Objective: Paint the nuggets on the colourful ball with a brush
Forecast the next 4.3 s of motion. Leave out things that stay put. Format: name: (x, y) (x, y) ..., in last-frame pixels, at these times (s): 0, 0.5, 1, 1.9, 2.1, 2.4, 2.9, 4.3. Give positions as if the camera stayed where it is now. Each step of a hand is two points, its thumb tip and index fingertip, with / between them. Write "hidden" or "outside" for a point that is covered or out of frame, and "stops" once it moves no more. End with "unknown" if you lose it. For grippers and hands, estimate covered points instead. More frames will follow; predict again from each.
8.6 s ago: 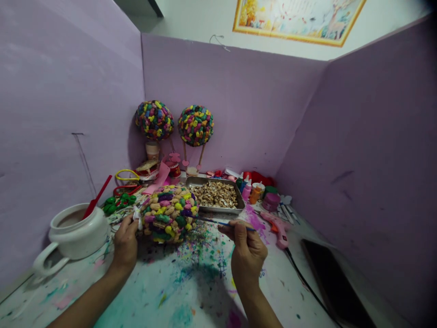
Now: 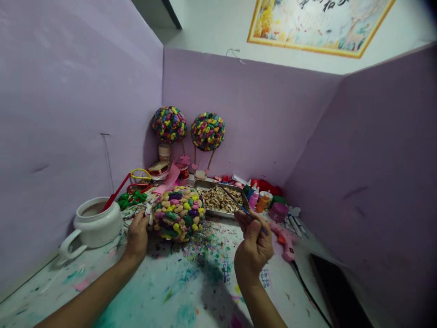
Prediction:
colourful nugget ball, partly painted: (178, 214) (178, 215) (183, 219) (186, 221) (185, 217) (186, 218) stops
thin blue paintbrush: (240, 207) (232, 201) (227, 200) (226, 210) (224, 206) (221, 206) (244, 210) (221, 209)
crumpled white tissue: (148, 213) (148, 213) (153, 214) (157, 215) (155, 214) (160, 218) (164, 222) (160, 220)
left hand: (150, 213)/(152, 215) (149, 214)/(152, 216) (155, 216)/(157, 213) (158, 216)/(161, 212) (154, 219)/(156, 211) (157, 223)/(161, 215) (162, 227)/(164, 217) (158, 226)/(158, 215)
right hand: (255, 221)/(248, 215) (236, 217)/(231, 209) (230, 218)/(225, 211) (232, 218)/(227, 215) (230, 220)/(226, 217) (225, 220)/(220, 217) (261, 219)/(246, 216) (233, 216)/(222, 210)

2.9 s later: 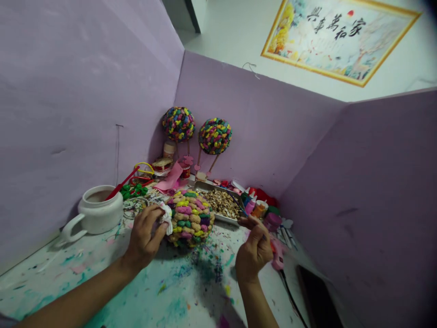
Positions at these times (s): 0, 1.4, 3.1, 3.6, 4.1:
thin blue paintbrush: (244, 215) (226, 212) hidden hidden hidden
right hand: (260, 226)/(245, 221) (237, 220)/(227, 213) unknown

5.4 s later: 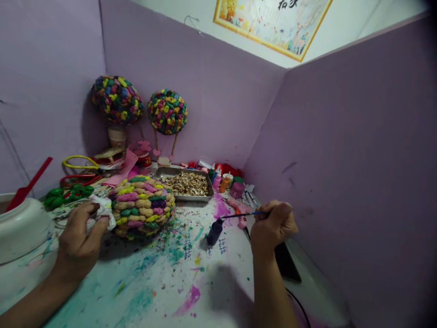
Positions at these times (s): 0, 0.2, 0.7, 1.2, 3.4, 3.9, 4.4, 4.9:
colourful nugget ball, partly painted: (141, 208) (142, 209) (141, 208) (143, 209) (121, 206) (122, 206) (129, 204) (132, 208)
thin blue paintbrush: (247, 214) (244, 213) (234, 212) (230, 202) (177, 190) (174, 192) (179, 192) (180, 194)
crumpled white tissue: (103, 210) (104, 209) (105, 211) (105, 212) (80, 202) (81, 203) (88, 200) (94, 204)
left hand: (102, 217)/(103, 206) (105, 217)/(101, 208) (103, 216)/(103, 208) (102, 218)/(104, 209) (90, 209)/(92, 203) (90, 216)/(94, 202) (99, 214)/(98, 203) (97, 220)/(100, 214)
right hand: (286, 204)/(261, 215) (263, 201)/(248, 212) (242, 199)/(236, 211) (260, 193)/(246, 202) (185, 202)/(179, 193) (183, 202)/(175, 195) (186, 202)/(180, 194) (188, 202)/(182, 196)

